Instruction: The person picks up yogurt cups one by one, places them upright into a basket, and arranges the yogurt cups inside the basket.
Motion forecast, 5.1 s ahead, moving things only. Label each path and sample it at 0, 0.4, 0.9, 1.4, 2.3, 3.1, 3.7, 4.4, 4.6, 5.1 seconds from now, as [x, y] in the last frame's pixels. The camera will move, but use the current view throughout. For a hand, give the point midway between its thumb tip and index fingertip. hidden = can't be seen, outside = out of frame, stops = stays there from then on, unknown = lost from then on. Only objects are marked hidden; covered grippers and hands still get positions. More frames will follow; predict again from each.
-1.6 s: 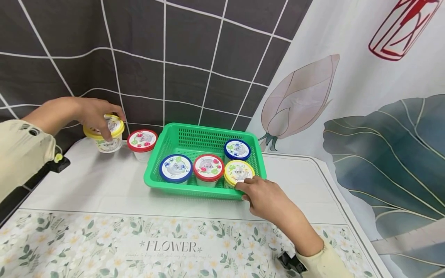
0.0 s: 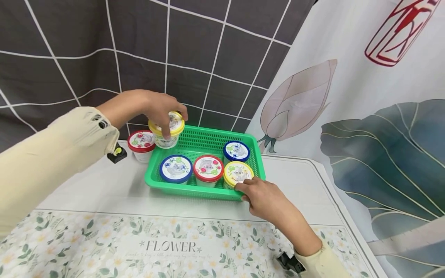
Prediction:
yogurt cup with yellow lid: [167, 129] [180, 135] [195, 142] [202, 145] [208, 146] stops
left hand: [180, 129] [193, 136] [208, 142] [214, 146] [220, 143] [223, 145] [179, 128] [146, 140] [146, 142] [151, 142]

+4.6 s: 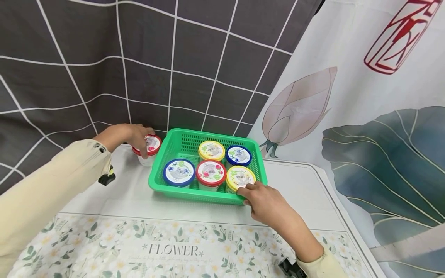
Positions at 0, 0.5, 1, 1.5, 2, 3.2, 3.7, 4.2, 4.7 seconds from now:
yogurt cup with red lid: [147, 150] [148, 149] [148, 149] [149, 148] [144, 132] [178, 128] [188, 139] [185, 146] [185, 147]
left hand: [151, 146] [155, 145] [156, 146] [155, 145] [151, 128] [188, 126] [196, 137] [195, 145] [196, 148]

